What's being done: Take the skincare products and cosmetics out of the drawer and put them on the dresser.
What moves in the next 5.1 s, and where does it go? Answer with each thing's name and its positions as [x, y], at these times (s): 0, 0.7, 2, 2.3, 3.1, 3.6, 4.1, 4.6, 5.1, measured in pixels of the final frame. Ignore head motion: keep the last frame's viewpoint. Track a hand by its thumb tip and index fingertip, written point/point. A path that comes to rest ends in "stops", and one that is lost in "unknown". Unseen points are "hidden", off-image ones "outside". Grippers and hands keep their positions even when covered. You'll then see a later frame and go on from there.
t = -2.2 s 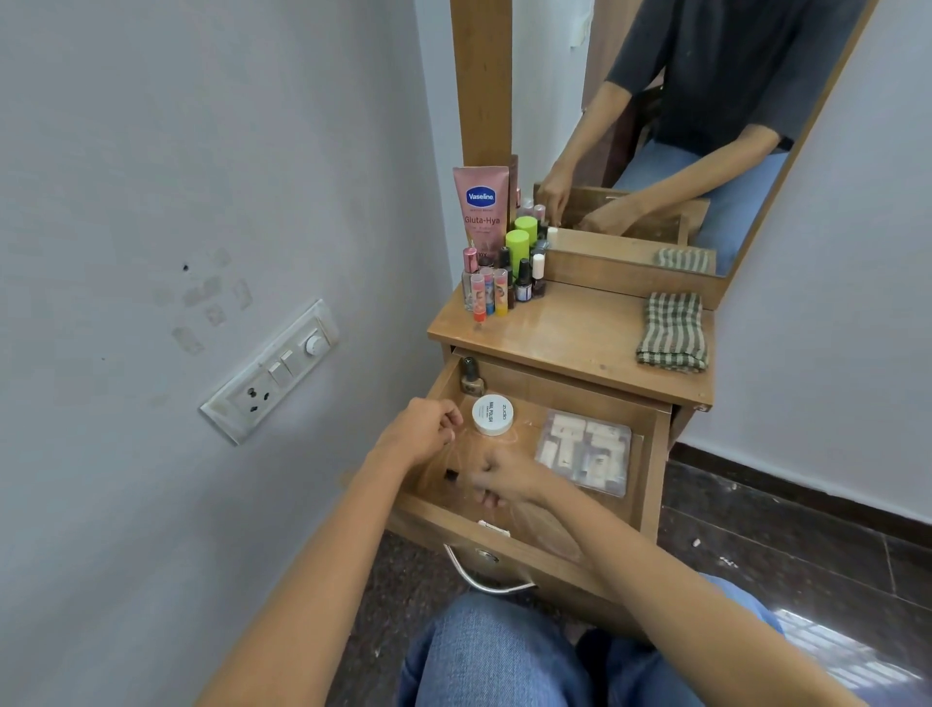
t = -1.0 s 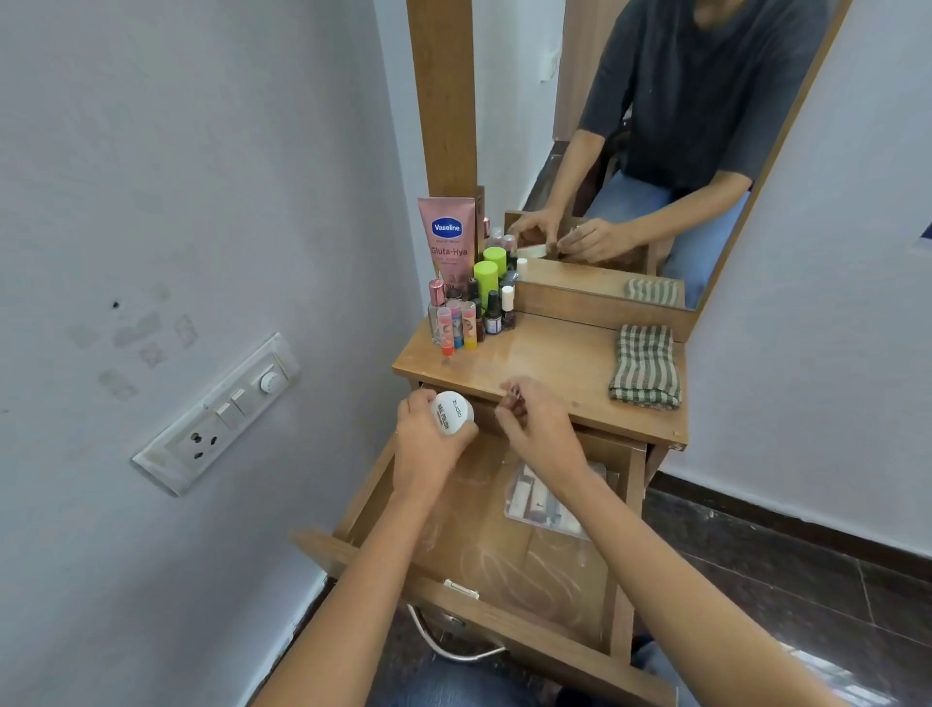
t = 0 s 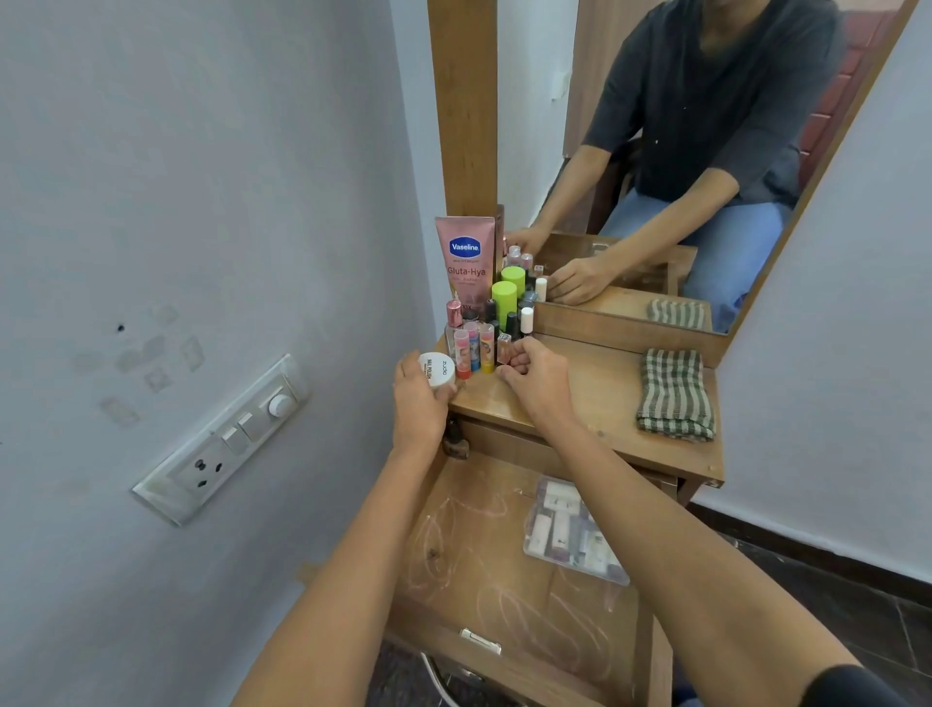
foundation bottle with black cap: [456, 439] [453, 441] [480, 371] stops
clear plastic case: [575, 532] [575, 532] [575, 532] [575, 532] [583, 531] [596, 524] [551, 497] [577, 405] [578, 363]
left hand: [450, 381]/[416, 350] [425, 423]/[376, 396] [447, 454]/[436, 438] [459, 470]/[451, 455] [530, 544]/[517, 529] [554, 534]/[531, 531] [499, 511]/[501, 513] [515, 417]/[521, 421] [504, 451]/[509, 460]
right hand: [500, 369]/[506, 356] [470, 464]/[469, 447] [483, 389]/[491, 381] [482, 384]/[493, 375] [588, 554]/[568, 526] [591, 547]/[567, 525] [556, 548]/[540, 519] [582, 452]/[570, 431] [587, 377]/[570, 369]

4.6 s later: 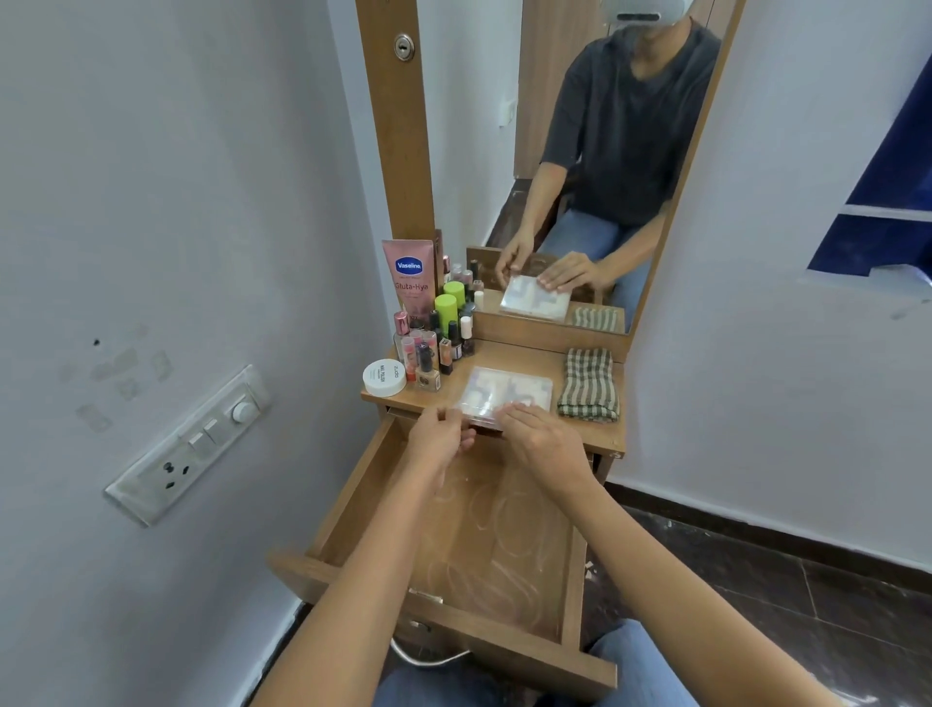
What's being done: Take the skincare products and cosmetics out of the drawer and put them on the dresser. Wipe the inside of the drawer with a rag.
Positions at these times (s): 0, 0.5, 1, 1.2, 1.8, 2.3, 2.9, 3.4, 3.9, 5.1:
clear plastic case: [505, 396] [509, 362] stops
green checked rag: [588, 383] [588, 383] [588, 383] [586, 377] [576, 403] [542, 454] [511, 504] [513, 506] [518, 522] [503, 532]
left hand: [455, 409]/[461, 413] [447, 440]/[452, 447] [443, 470]/[444, 473] [423, 491]/[422, 487] [419, 507]/[416, 499] [332, 492]/[345, 479] [358, 503]/[368, 491] stops
right hand: [512, 436]/[500, 419] [515, 373]/[503, 368] [547, 398]/[545, 366] [568, 404]/[585, 374] [541, 434]/[587, 405] [558, 476]/[546, 453] [521, 537]/[515, 495] [506, 534]/[522, 495] [493, 552]/[522, 513] [487, 557]/[507, 510]

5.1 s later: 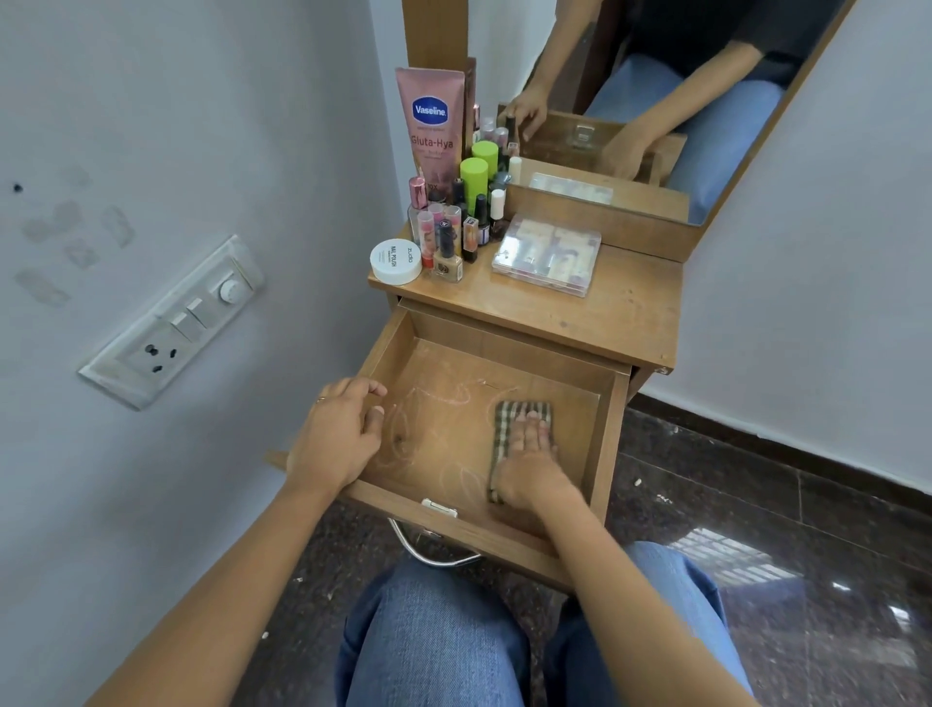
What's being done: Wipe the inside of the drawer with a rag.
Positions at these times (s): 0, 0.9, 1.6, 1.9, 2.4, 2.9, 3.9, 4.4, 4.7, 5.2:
green checked rag: [521, 437] [534, 423] [534, 406] [504, 389] [422, 359] [465, 417] [399, 396] [420, 359] [393, 408] [418, 358]
left hand: [375, 405]/[383, 392] [373, 402]/[383, 392] [372, 401]/[384, 395] [373, 400]/[383, 393] [373, 402]/[385, 392] [358, 401]/[372, 387] [327, 412]/[363, 381] [334, 422]/[362, 378] [341, 411]/[362, 376] [342, 413]/[364, 375]
right hand: [504, 462]/[528, 416] [521, 448]/[529, 399] [532, 430]/[531, 380] [503, 416]/[503, 368] [425, 391]/[416, 346] [476, 442]/[461, 402] [405, 422]/[391, 382] [436, 378]/[416, 345] [395, 441]/[383, 394] [431, 374]/[413, 343]

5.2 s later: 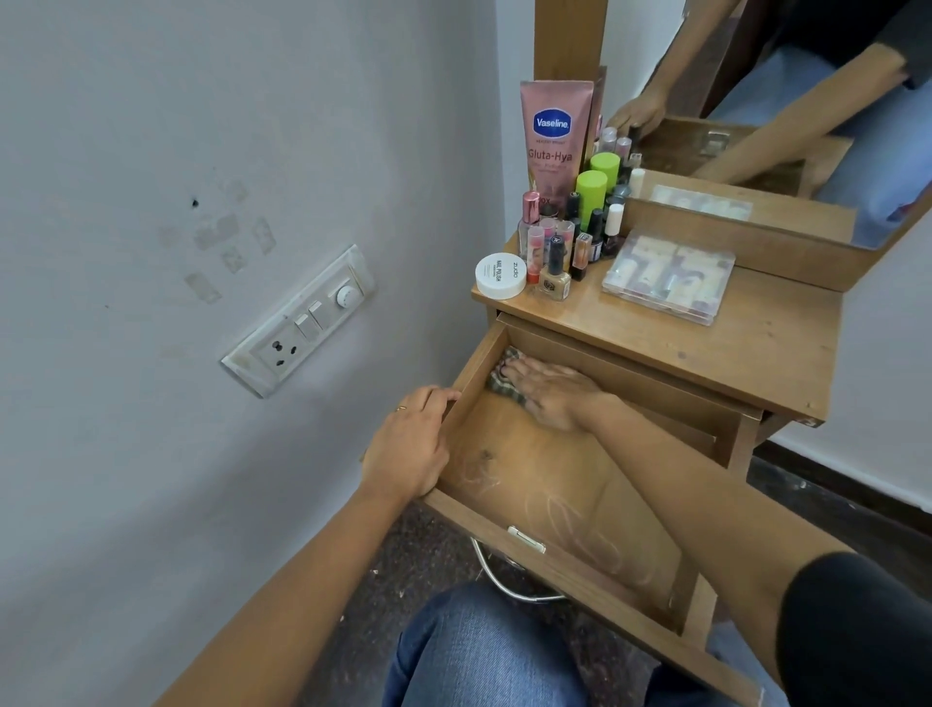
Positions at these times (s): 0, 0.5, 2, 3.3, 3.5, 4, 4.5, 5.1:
green checked rag: [511, 375] [528, 376] [562, 396] [525, 378] [497, 427] [487, 445] [559, 499] [490, 466]
right hand: [523, 393]/[507, 359] [526, 391]/[506, 352] [555, 417]/[543, 369] [516, 402]/[505, 360] [492, 455]/[469, 411] [489, 461]/[463, 454] [571, 521]/[518, 515] [492, 489]/[454, 485]

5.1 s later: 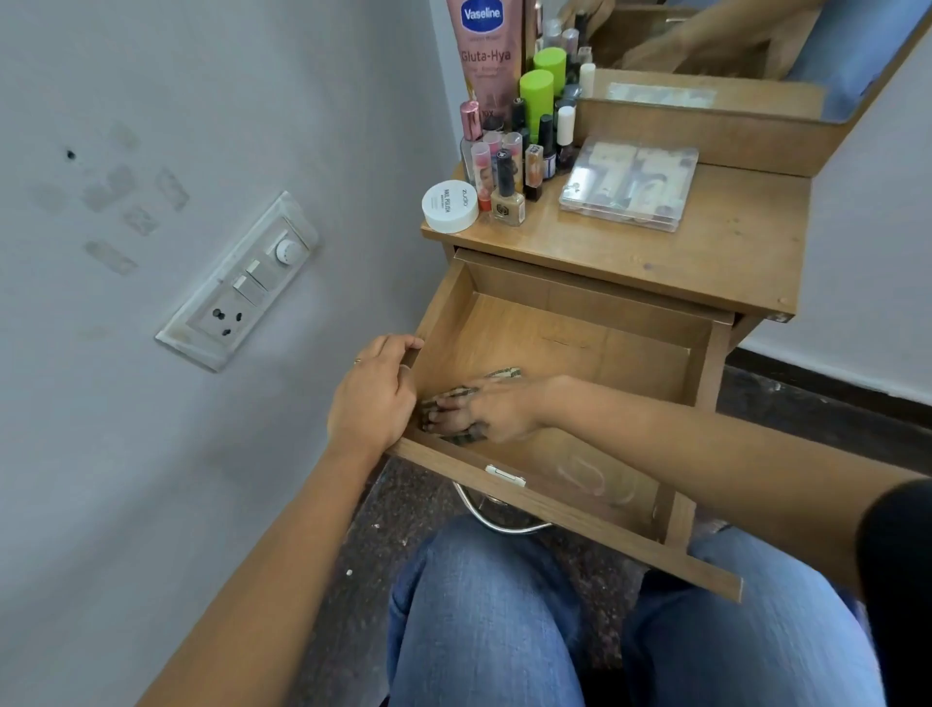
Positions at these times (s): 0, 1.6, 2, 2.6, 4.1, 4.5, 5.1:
green checked rag: [463, 408] [588, 447] [459, 404] [534, 428] [492, 320] [454, 403] [581, 447]
right hand: [468, 430]/[429, 432] [611, 464]/[566, 491] [479, 434]/[446, 428] [556, 452]/[523, 457] [501, 341]/[463, 313] [466, 431]/[417, 413] [611, 461]/[540, 471]

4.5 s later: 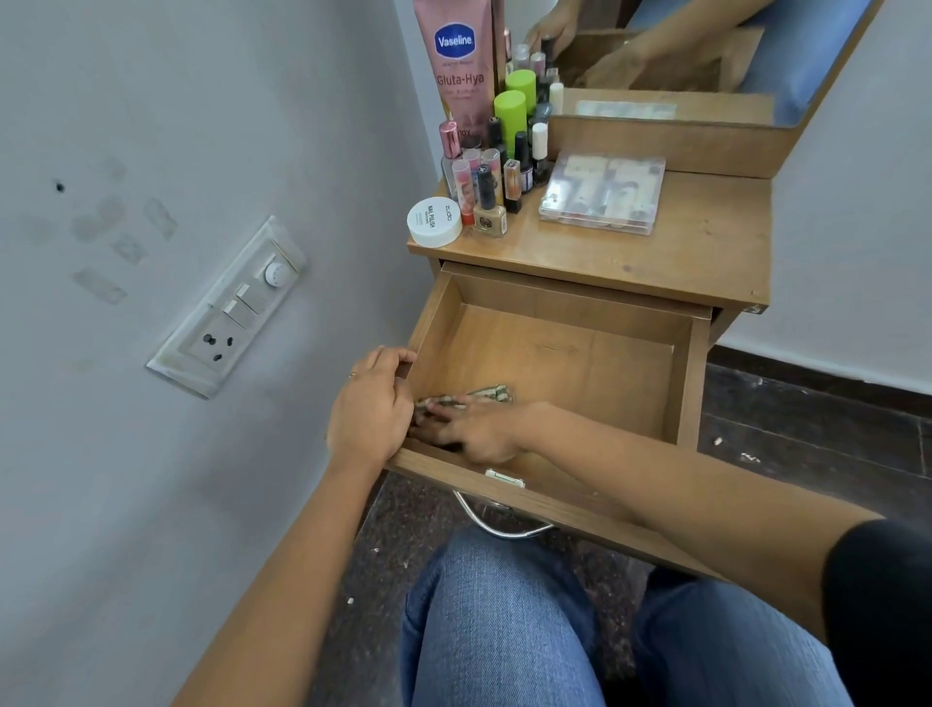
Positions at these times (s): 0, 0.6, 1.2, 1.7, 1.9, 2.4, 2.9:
green checked rag: [451, 414] [580, 448] [605, 447] [620, 439] [612, 443] [612, 471] [570, 457]
left hand: [391, 378]/[412, 357] [391, 379]/[414, 357] [528, 426]/[574, 412] [571, 478]/[626, 477] [567, 466]/[601, 453] [570, 462]/[597, 478] [518, 449]/[557, 467]
right hand: [465, 442]/[415, 427] [610, 461]/[541, 475] [662, 405]/[624, 371] [681, 401]/[650, 356] stops

